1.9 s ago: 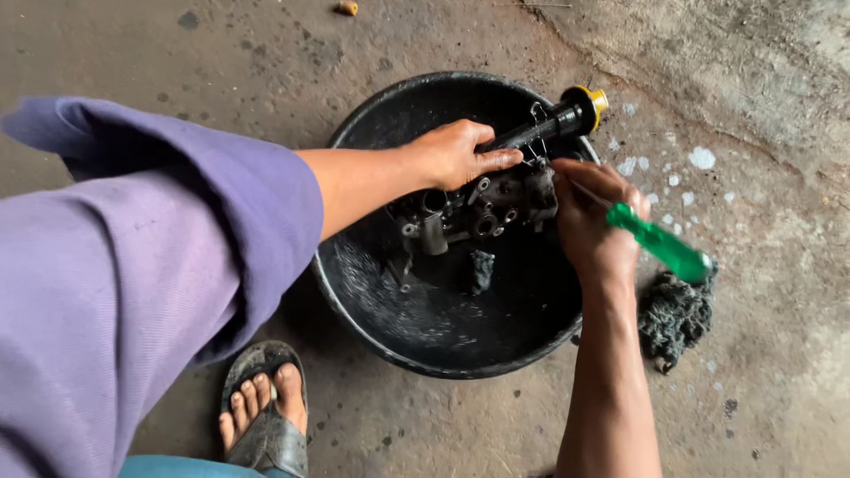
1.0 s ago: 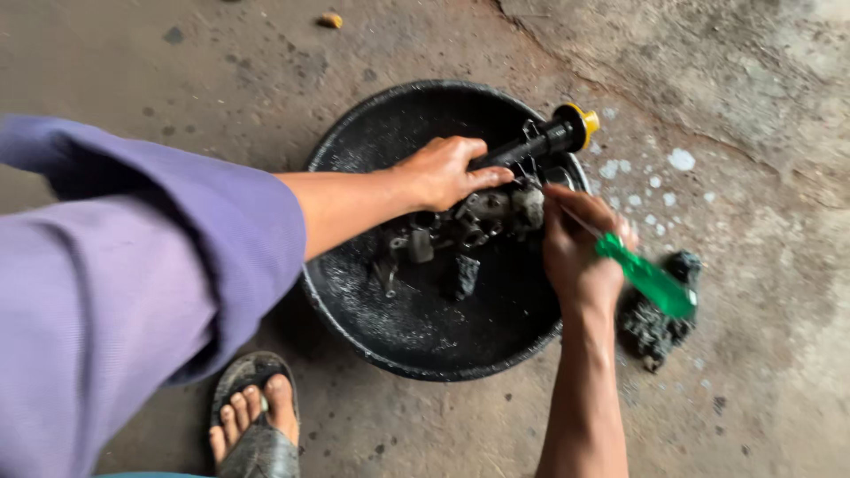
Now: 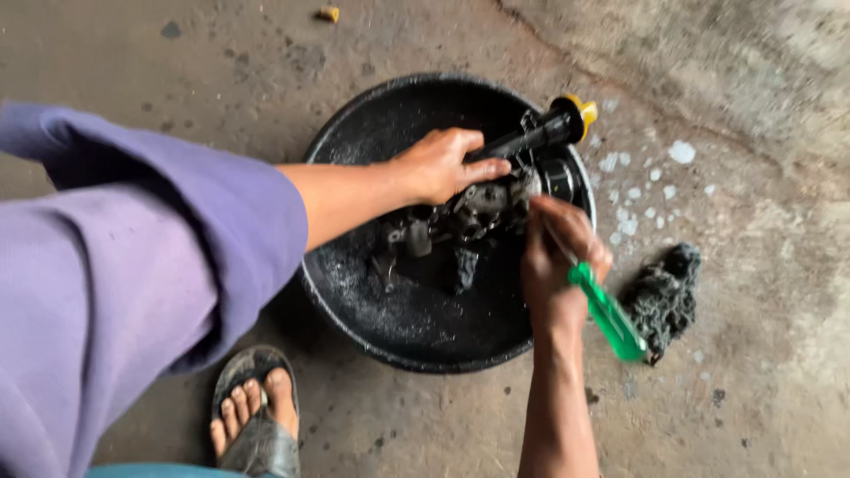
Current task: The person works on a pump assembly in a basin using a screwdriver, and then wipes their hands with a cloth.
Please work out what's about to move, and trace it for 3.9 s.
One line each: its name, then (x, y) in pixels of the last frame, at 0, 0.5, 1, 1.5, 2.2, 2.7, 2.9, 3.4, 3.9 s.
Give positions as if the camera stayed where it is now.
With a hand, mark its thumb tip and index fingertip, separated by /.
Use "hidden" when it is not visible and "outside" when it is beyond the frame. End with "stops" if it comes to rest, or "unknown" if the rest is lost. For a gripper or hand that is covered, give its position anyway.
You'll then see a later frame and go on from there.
green-handled screwdriver: (583, 276) (576, 283) (568, 281) (571, 280) (580, 266) (585, 263) (598, 254) (599, 260) (593, 257)
left hand: (512, 167)/(473, 163) (509, 165)/(474, 162) (513, 168)/(475, 164) (511, 168)/(476, 166) (516, 168)/(482, 159) (518, 167)/(484, 148) (511, 174)/(478, 166) stops
right hand: (542, 203)/(544, 191) (537, 210)/(538, 198) (533, 207)/(534, 195) (537, 206)/(540, 195) (539, 203)/(542, 195) (539, 197)/(541, 190) (544, 185)/(550, 183) (549, 186)/(553, 196) (544, 196)/(546, 185)

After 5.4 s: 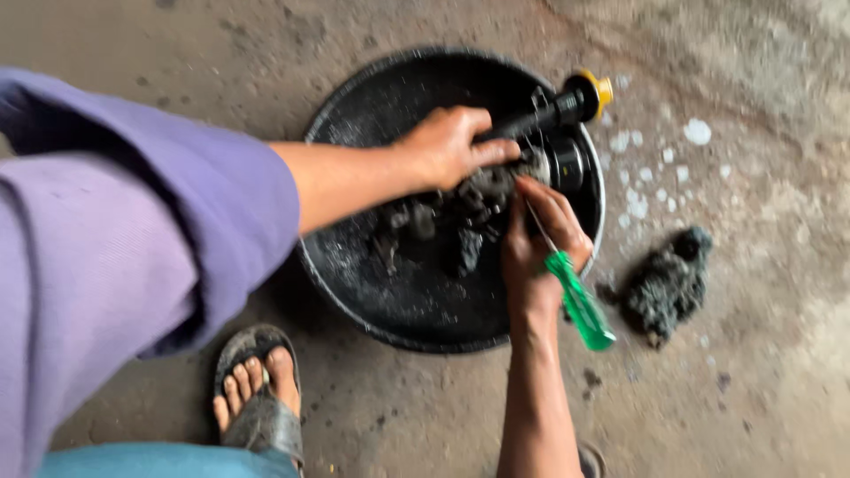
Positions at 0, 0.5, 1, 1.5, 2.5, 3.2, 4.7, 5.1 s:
green-handled screwdriver: (559, 266) (551, 263) (558, 267) (559, 270) (529, 282) (543, 274) (557, 258) (592, 260)
left hand: (517, 156)/(481, 152) (519, 159)/(482, 152) (519, 157)/(480, 151) (521, 154)/(484, 148) (515, 154)/(479, 147) (507, 152)/(472, 151) (518, 152)/(484, 134) (522, 147)/(486, 130)
right hand: (521, 199)/(524, 188) (517, 197)/(520, 189) (519, 199)/(525, 189) (517, 198)/(522, 187) (488, 200)/(492, 189) (492, 209)/(494, 198) (493, 197)/(495, 184) (503, 207)/(506, 193)

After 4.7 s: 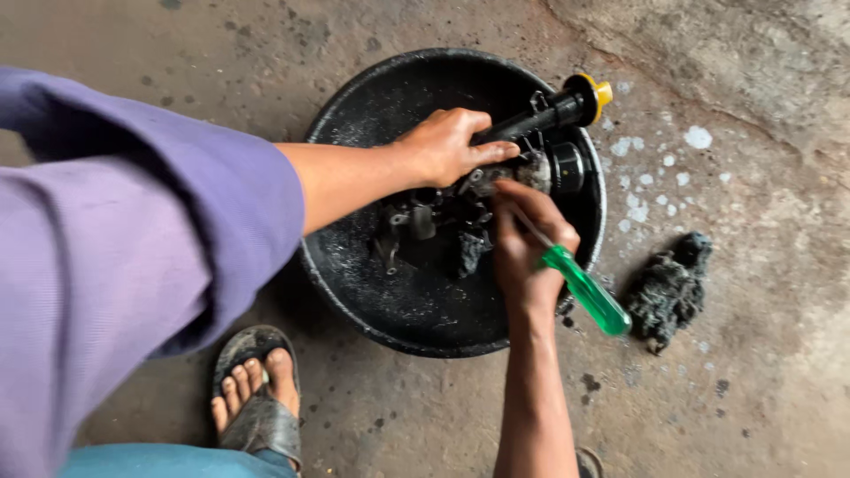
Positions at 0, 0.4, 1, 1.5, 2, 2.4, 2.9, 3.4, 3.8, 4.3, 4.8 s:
green-handled screwdriver: (556, 259) (591, 261) (528, 288) (537, 283) (552, 274) (539, 284) (560, 264) (545, 284) (534, 266) (525, 261) (539, 255)
left hand: (518, 155)/(484, 137) (522, 150)/(486, 134) (510, 151)/(475, 153) (515, 147)/(479, 133) (514, 146)/(479, 132) (514, 155)/(475, 152) (514, 148)/(482, 145) (509, 143)/(475, 136) (503, 135)/(445, 129) (480, 141)/(447, 152) (480, 137)/(438, 160)
right hand: (493, 199)/(495, 186) (503, 209)/(505, 195) (484, 209)/(489, 191) (483, 203)/(486, 187) (486, 200)/(487, 186) (475, 215)/(474, 199) (487, 206)/(487, 193) (486, 217)/(492, 204) (467, 205)/(470, 195) stops

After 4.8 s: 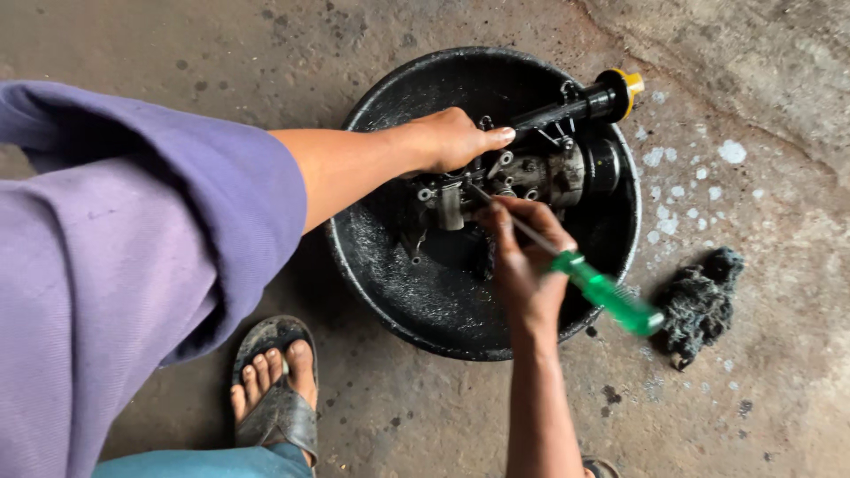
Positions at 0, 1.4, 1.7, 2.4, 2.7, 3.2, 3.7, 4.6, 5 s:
green-handled screwdriver: (568, 262) (581, 251) (583, 247) (577, 223) (577, 231) (491, 252) (547, 257) (522, 273) (543, 271)
right hand: (494, 207)/(495, 200) (515, 189)/(514, 190) (514, 188)/(513, 188) (504, 188)/(505, 190) (507, 185)/(507, 184) (481, 191)/(487, 190) (496, 193)/(496, 191) (490, 201)/(487, 188) (497, 202)/(493, 194)

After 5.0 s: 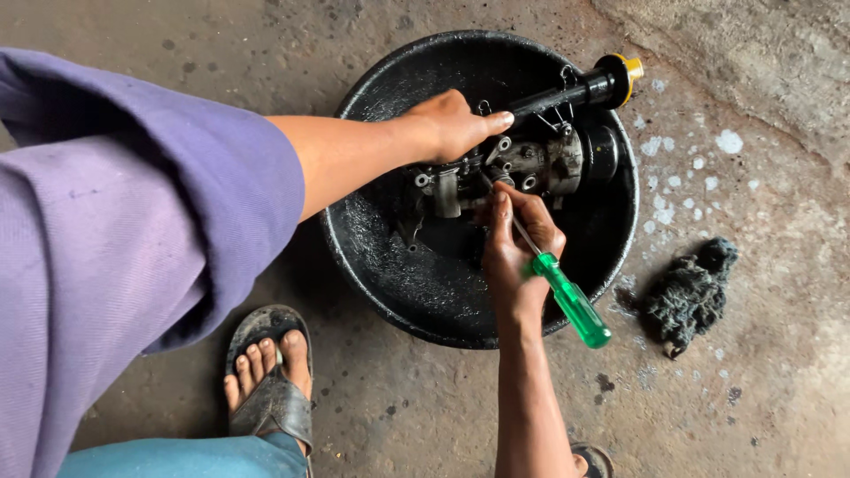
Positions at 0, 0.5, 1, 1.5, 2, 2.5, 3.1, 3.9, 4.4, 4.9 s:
green-handled screwdriver: (546, 266) (515, 256) (534, 242) (544, 262) (622, 289) (556, 255) (538, 261) (556, 264) (554, 252) (541, 259)
right hand: (501, 195)/(497, 187) (486, 188)/(485, 179) (496, 181)/(495, 175) (515, 197)/(516, 184) (577, 210)/(574, 189) (508, 195)/(504, 189) (502, 193)/(497, 184) (506, 190)/(499, 186) (502, 188)/(497, 181) (478, 204)/(476, 196)

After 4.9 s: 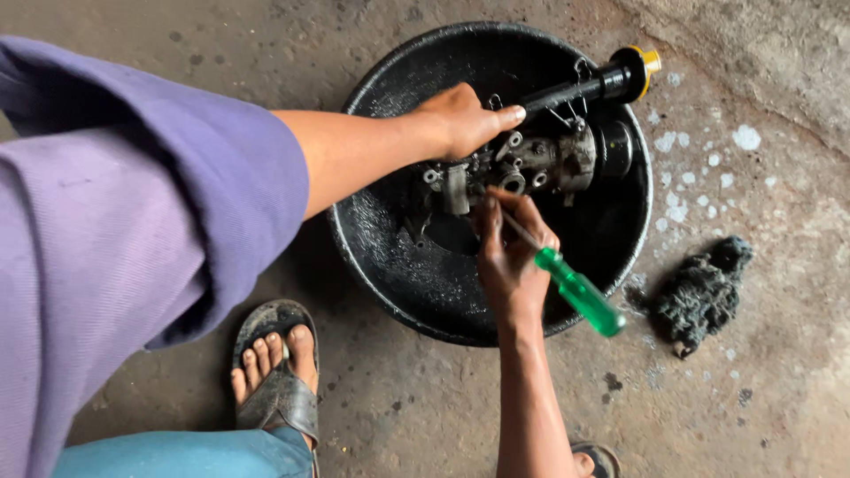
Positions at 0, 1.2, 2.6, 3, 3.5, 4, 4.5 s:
green-handled screwdriver: (549, 260) (543, 276) (511, 268) (514, 260) (483, 265) (457, 279) (540, 263)
right hand: (485, 204)/(483, 196) (498, 206)/(486, 202) (480, 199)/(480, 198) (474, 192)/(473, 189) (470, 196)/(471, 194) (462, 201)/(467, 185) (477, 198)/(475, 196)

